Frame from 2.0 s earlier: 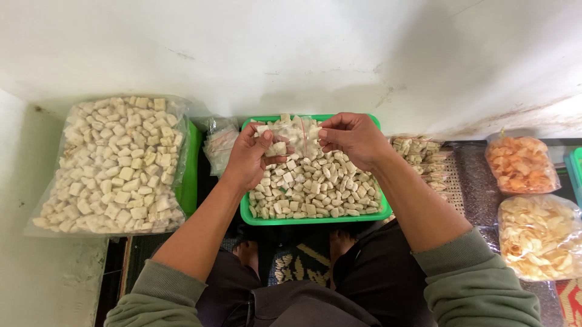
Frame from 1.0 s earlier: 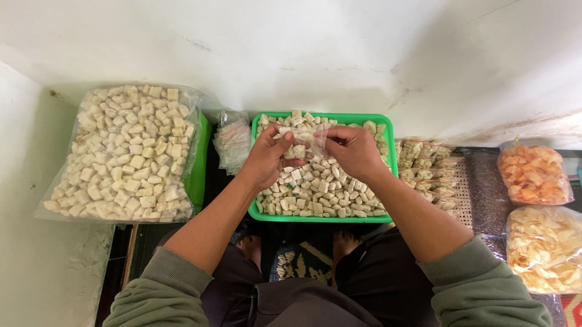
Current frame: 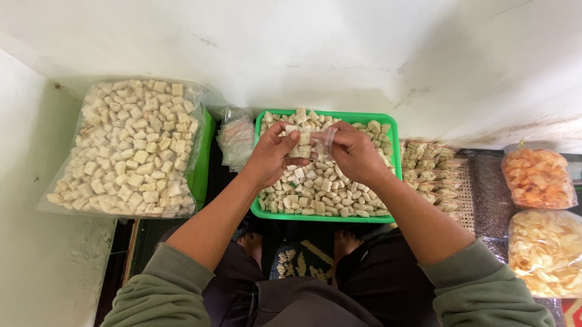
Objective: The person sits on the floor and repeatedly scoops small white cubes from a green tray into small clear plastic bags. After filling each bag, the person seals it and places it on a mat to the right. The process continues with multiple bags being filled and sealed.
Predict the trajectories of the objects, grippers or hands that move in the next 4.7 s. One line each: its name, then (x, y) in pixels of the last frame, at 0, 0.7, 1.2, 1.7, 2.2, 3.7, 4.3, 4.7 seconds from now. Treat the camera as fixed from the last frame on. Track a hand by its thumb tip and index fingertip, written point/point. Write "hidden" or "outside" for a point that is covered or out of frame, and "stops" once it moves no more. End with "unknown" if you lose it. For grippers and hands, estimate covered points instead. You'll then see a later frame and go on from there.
small clear zip bag: (307, 143) (297, 133) (295, 131) (293, 133) (293, 131) (301, 138) stops
small white cube: hidden hidden hidden hidden (356, 119) (310, 130) (304, 129) (303, 129)
left hand: (297, 132)/(294, 132) (281, 125)/(282, 123) (277, 122)/(280, 120) (273, 121)/(277, 121) (273, 119)/(278, 121) (290, 121)/(291, 121) stops
right hand: (327, 139)/(315, 140) (369, 114)/(364, 108) (363, 128)/(358, 127) (357, 130)/(357, 128) (358, 126)/(358, 124) (319, 137)/(319, 140) (318, 134)/(318, 143) (317, 134)/(316, 144)

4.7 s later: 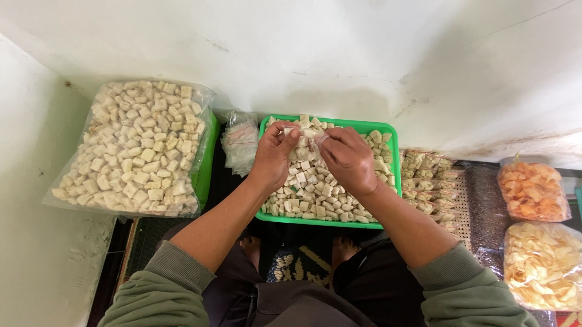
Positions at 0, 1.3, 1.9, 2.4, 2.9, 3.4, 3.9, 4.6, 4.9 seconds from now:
left hand: (294, 129)/(293, 125) (303, 140)/(300, 128) (308, 143)/(301, 126) (307, 140)/(302, 128) (302, 136)/(299, 127) (289, 124)/(287, 120) (286, 125)/(285, 117) stops
right hand: (322, 139)/(321, 148) (324, 139)/(323, 144) (322, 140)/(320, 142) (327, 140)/(314, 139) (335, 141)/(324, 139) (373, 139)/(368, 136) (351, 142)/(349, 137) (368, 138)/(362, 135) (366, 144)/(362, 143)

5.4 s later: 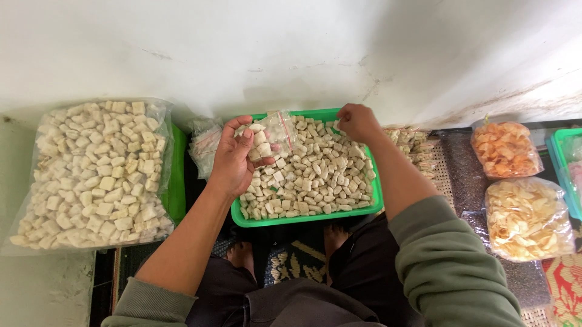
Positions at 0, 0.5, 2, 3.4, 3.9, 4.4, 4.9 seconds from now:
small clear zip bag: (268, 136) (277, 138) (277, 148) stops
small white cube: (337, 124) (312, 128) (287, 151) hidden hidden hidden hidden
left hand: (248, 130)/(247, 119) (258, 133)/(254, 119) (269, 140)/(262, 121) (278, 150)/(271, 126) stops
right hand: (341, 125)/(338, 118) (315, 130)/(314, 120) (303, 153)/(294, 146) (298, 155)/(286, 149) (292, 159)/(287, 156) (293, 161)/(291, 152) (298, 156)/(294, 153)

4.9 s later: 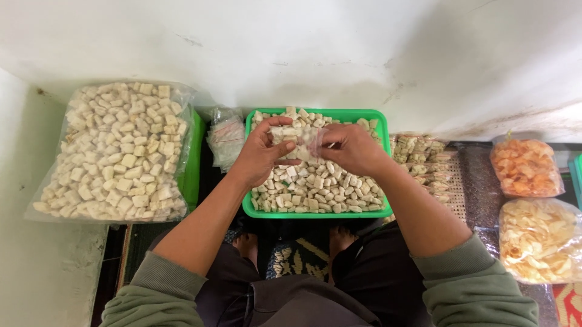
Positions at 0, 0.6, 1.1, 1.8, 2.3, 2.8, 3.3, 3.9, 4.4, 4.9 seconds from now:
small clear zip bag: (295, 142) (289, 130) (287, 129) (285, 128) (292, 131) (292, 133) stops
small white cube: hidden hidden hidden (349, 121) (329, 124) (319, 127) (307, 136) (301, 141) (301, 139) hidden
left hand: (294, 143)/(290, 120) (284, 133)/(276, 111) (281, 133)/(274, 110) (279, 131)/(271, 108) (286, 134)/(277, 109) (288, 135)/(281, 111) (289, 136)/(283, 114) (290, 138)/(284, 118) (291, 138)/(284, 119) (292, 140)/(282, 114)
right hand: (314, 151)/(311, 148) (355, 126)/(350, 125) (355, 123)/(353, 124) (354, 124)/(352, 118) (333, 128)/(334, 118) (320, 136)/(323, 120) (312, 144)/(312, 126) (308, 144)/(313, 137) (308, 141)/(312, 133) (317, 138)/(314, 134)

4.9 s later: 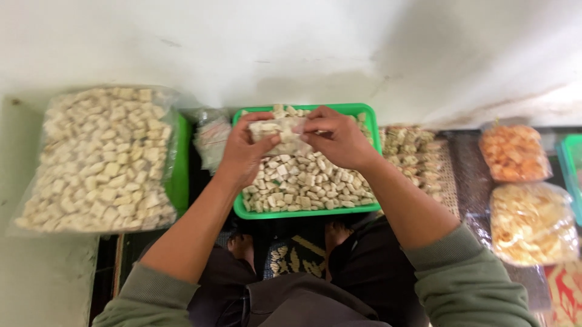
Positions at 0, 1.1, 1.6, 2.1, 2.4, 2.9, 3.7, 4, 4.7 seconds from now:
small clear zip bag: (278, 135) (264, 127) (275, 128) (280, 134) (280, 136) (280, 139) (269, 127) stops
small white cube: hidden (327, 122) (312, 118) (293, 128) (289, 134) hidden hidden hidden hidden
left hand: (279, 138)/(268, 113) (262, 133)/(248, 107) (274, 133)/(258, 106) (285, 141)/(270, 113) (284, 142)/(271, 115) (270, 132)/(266, 120) (250, 123)/(253, 114) (244, 118)/(251, 110) (242, 118)/(249, 109)
right hand: (304, 136)/(301, 132) (329, 127)/(331, 121) (316, 125)/(320, 112) (300, 133)/(303, 122) (301, 130)/(301, 121) (301, 135)/(299, 128) (341, 121)/(337, 120) (347, 125)/(341, 125) (344, 121)/(340, 120)

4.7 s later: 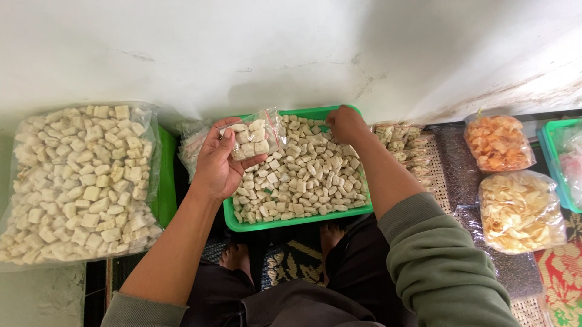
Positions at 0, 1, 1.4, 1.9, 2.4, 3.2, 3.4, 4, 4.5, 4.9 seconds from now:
small clear zip bag: (254, 136) (253, 136) (262, 137) (266, 141) (267, 145) (265, 146) (267, 148) (267, 151) stops
small white cube: hidden hidden (304, 125) (301, 127) (289, 143) (277, 146) (276, 150) hidden hidden hidden
left hand: (228, 131)/(235, 121) (228, 130)/(236, 121) (236, 130)/(243, 121) (252, 141)/(249, 128) (265, 150)/(254, 127) (267, 149)/(255, 125) (268, 153)/(257, 126) (262, 166)/(258, 124) stops
right hand: (333, 123)/(328, 122) (326, 128)/(324, 126) (311, 129)/(308, 117) (306, 130)/(308, 120) (294, 148)/(294, 136) (285, 146)/(286, 137) (285, 154)/(284, 145) (284, 158)/(282, 150) (286, 159)/(282, 150) (281, 159)/(283, 153)

